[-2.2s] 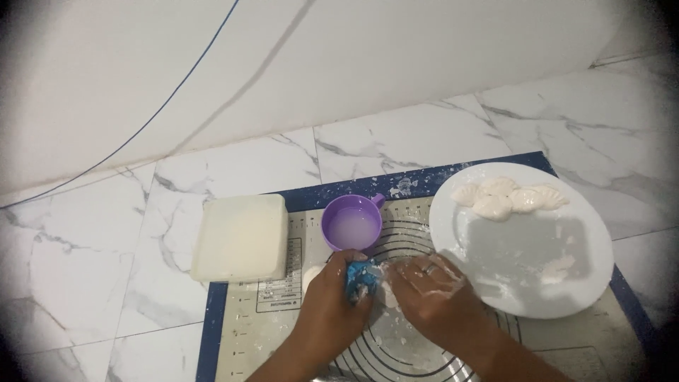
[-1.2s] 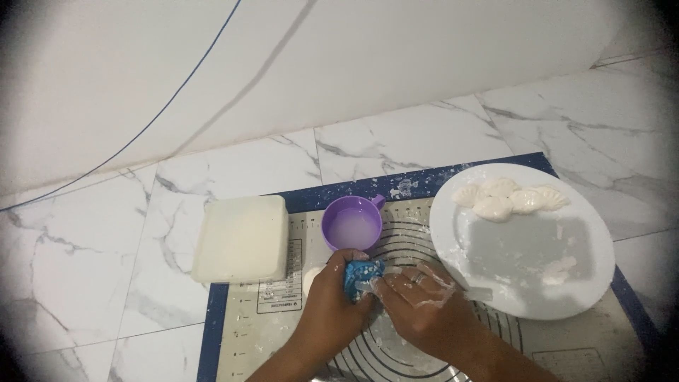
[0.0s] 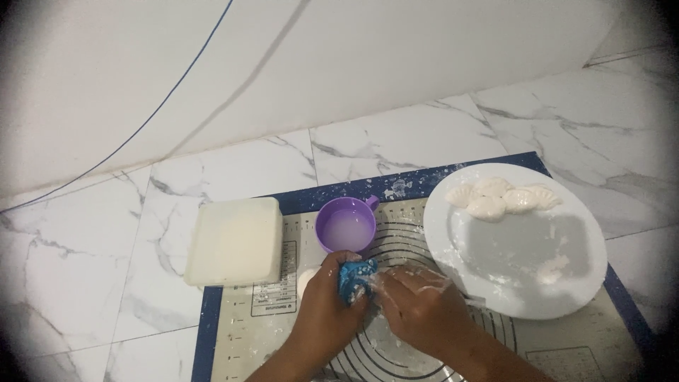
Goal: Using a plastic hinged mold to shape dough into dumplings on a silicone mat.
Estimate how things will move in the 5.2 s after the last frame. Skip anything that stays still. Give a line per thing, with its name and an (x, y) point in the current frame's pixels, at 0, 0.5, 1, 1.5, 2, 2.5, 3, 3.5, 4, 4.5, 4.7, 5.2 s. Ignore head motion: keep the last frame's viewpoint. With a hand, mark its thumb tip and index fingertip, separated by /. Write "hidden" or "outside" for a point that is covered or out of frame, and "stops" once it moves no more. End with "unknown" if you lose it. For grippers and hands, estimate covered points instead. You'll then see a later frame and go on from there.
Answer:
blue plastic dumpling mold: (358, 280) (358, 280) (356, 280) (354, 277) (352, 276) (348, 273) (343, 273) (353, 278) stops
thin metal utensil: (419, 290) (423, 283) (425, 282) (426, 282) (426, 282) (421, 287) (381, 271) (377, 288) (378, 299) (394, 278) (382, 287) (391, 265)
left hand: (367, 302)/(357, 261) (364, 299)/(356, 260) (360, 298)/(354, 261) (358, 297)/(350, 258) (360, 297)/(349, 257) (355, 291)/(342, 251) (362, 290)/(336, 247) (388, 310)/(346, 244) (388, 327)/(347, 243) (376, 307)/(343, 243) (376, 304)/(343, 244) (358, 287)/(340, 243)
right hand: (386, 292)/(380, 277) (391, 282)/(387, 267) (393, 284)/(390, 273) (394, 282)/(390, 269) (394, 281)/(390, 270) (386, 286)/(383, 274) (398, 284)/(389, 258) (394, 298)/(381, 280) (391, 303)/(376, 295) (416, 289)/(402, 281) (397, 296)/(383, 285) (409, 275)/(402, 262)

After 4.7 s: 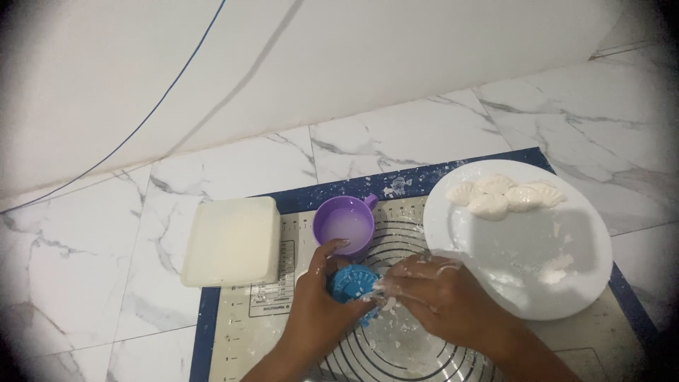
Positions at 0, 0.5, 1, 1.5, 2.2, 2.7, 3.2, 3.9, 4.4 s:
blue plastic dumpling mold: (354, 285) (353, 282) (350, 280) (356, 279) (361, 271) stops
thin metal utensil: (382, 289) (390, 266) (383, 264) (427, 274) (390, 267) hidden hidden (390, 277) hidden
left hand: (376, 305)/(343, 244) (357, 287)/(339, 243) (355, 286)/(345, 247) (342, 278)/(352, 251) (348, 273)/(349, 243) (352, 277)/(354, 253) (353, 273)/(359, 255) (350, 276)/(355, 257) (355, 279)/(359, 258)
right hand: (397, 297)/(382, 286) (409, 276)/(402, 262) (403, 271)/(394, 258) (391, 288)/(377, 269) (397, 283)/(382, 265) (397, 283)/(386, 267) (401, 284)/(390, 271) (401, 293)/(387, 285) (392, 293)/(378, 280)

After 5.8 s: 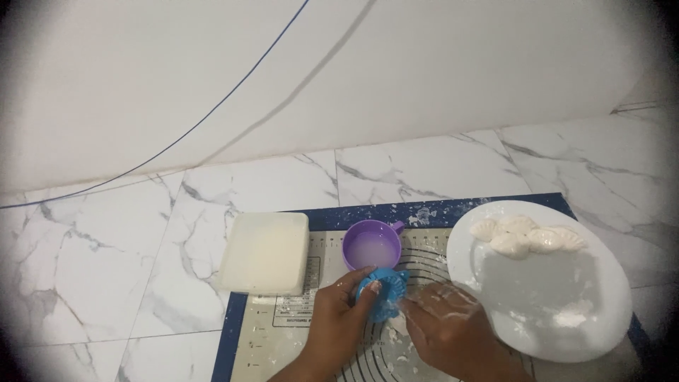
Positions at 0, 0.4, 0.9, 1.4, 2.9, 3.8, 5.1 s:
blue plastic dumpling mold: (383, 293) (384, 300) (388, 301) (384, 303) (372, 295) (369, 288) (371, 289)
left hand: (374, 289)/(378, 275) (370, 292)/(376, 283) (373, 293)/(377, 283) (375, 294)/(380, 282) (365, 292)/(361, 275) (353, 278)/(355, 268) (358, 283)/(357, 271)

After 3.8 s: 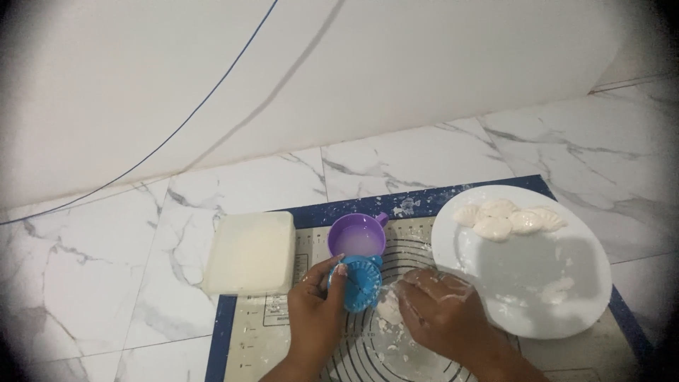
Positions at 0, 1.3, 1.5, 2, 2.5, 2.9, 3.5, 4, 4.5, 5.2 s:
thin metal utensil: (390, 286) (392, 285) (395, 280) (398, 280) (399, 281) (428, 296) (396, 280) (400, 285) (402, 291) (398, 283)
left hand: (343, 273)/(345, 263) (348, 277)/(347, 266) (349, 278)/(347, 267) (354, 282)/(352, 270) (355, 285)/(353, 271) (361, 289)/(355, 274) (362, 292)/(358, 272) (366, 303)/(359, 278) (352, 285)/(342, 268) (351, 283)/(352, 270)
right hand: (406, 298)/(399, 285) (402, 296)/(397, 284) (406, 295)/(402, 278) (409, 295)/(404, 283) (408, 295)/(403, 281) (404, 296)/(401, 281) (404, 292)/(402, 282) (399, 296)/(406, 296) (397, 305)/(395, 304) (400, 294)/(397, 282)

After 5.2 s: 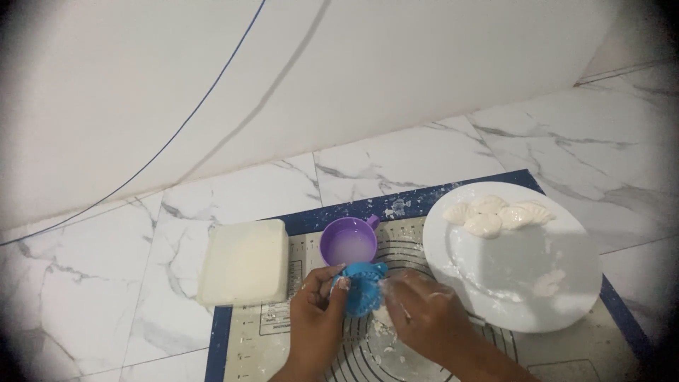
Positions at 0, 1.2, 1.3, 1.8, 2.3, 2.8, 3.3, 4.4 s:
blue plastic dumpling mold: (360, 289) (369, 303) (370, 301) (357, 285) (340, 326) (294, 349) (296, 344) (296, 344)
thin metal utensil: (390, 284) (424, 305) (424, 309) hidden hidden hidden hidden hidden
lump of scrap dough: (382, 312) (382, 312) (382, 312) (382, 312) (382, 312) (384, 316) (390, 333) (359, 325)
left hand: (344, 286)/(345, 273) (348, 284)/(365, 281) (347, 283)/(363, 279) (338, 283)/(348, 269) (327, 289)/(338, 280) (266, 320)/(276, 309) (270, 322)/(263, 315) (291, 234)/(287, 228)
right hand: (393, 295)/(389, 284) (389, 308)/(386, 293) (390, 314)/(386, 302) (413, 314)/(407, 289) (459, 340)/(453, 307) (390, 348)/(380, 311) (401, 333)/(393, 315) (375, 321)/(377, 301)

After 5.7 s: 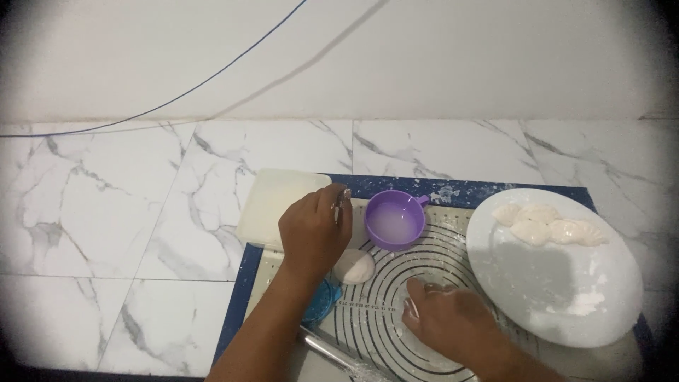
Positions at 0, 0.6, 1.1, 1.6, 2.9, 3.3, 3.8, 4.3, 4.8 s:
lump of scrap dough: hidden hidden hidden hidden hidden (440, 279) (449, 290) (446, 261) (449, 278)
right hand: (410, 307)/(423, 296) (422, 290)/(423, 287) (418, 294)/(418, 271) (392, 322)/(393, 311) (407, 371)/(411, 358) (446, 235)/(425, 254) (430, 255)/(432, 278) (457, 250)/(430, 229) (450, 241)/(439, 258)

